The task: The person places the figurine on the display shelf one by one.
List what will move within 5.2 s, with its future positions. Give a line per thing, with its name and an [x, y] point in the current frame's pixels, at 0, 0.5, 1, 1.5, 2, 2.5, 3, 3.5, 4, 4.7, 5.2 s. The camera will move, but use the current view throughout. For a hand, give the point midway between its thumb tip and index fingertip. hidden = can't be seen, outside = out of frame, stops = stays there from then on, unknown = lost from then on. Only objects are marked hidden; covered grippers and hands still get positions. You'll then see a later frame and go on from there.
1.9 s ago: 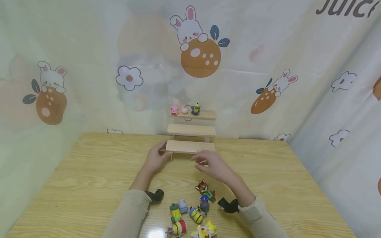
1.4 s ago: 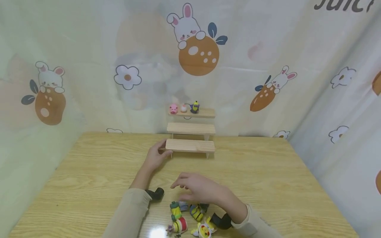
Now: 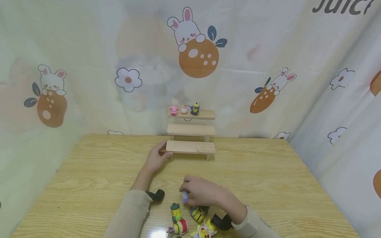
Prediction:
small blue figurine: [185, 196] [194, 175] [199, 164] [204, 161] [204, 161] [205, 161] [205, 160] [209, 146] [210, 115] [207, 111] [205, 112]
right hand: [189, 194] [199, 174] [201, 165] [209, 155] [207, 159] [208, 158] [210, 157] [213, 141] [215, 112] [211, 108] [209, 109]

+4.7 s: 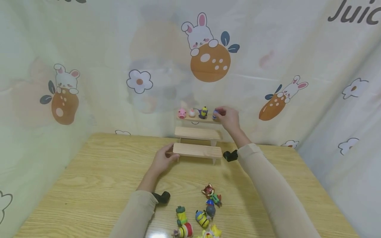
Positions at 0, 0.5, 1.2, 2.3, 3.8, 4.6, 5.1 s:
green and yellow minion figurine: [182, 215] [182, 215] [182, 215] [182, 215] [181, 217] [191, 199] [190, 176]
right hand: [220, 112] [218, 113] [219, 113] [218, 137] [186, 216] [197, 198] [193, 174]

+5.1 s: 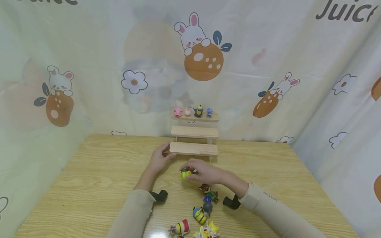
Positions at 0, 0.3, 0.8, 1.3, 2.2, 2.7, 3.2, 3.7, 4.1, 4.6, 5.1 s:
green and yellow minion figurine: [186, 174] [188, 173] [192, 174] [193, 175] [193, 173] [194, 173] [193, 172] [187, 146] [181, 128] stops
right hand: [189, 172] [192, 172] [194, 174] [196, 170] [197, 170] [199, 169] [199, 167] [194, 143] [187, 126] stops

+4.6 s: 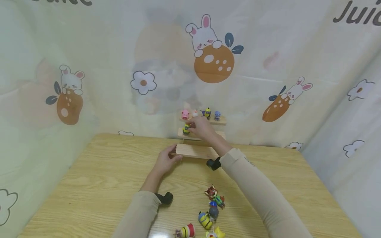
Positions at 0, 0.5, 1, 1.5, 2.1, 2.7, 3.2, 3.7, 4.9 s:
right hand: [193, 126] [192, 126] [193, 126] [193, 126] [193, 126] [193, 127] [194, 127] [204, 142] [216, 191]

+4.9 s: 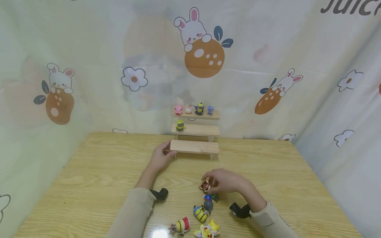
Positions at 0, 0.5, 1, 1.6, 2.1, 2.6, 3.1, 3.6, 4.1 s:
fox figurine in green shirt: [207, 187] [207, 186] [206, 178] [206, 175] [207, 174] [206, 166] [201, 136] [195, 120] [193, 119]
right hand: [210, 184] [210, 183] [210, 174] [211, 171] [213, 172] [212, 162] [206, 134] [200, 118] [198, 117]

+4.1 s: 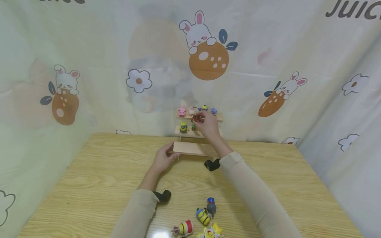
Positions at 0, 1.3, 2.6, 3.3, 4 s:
right hand: [201, 119] [200, 118] [204, 138] [187, 211] [189, 231]

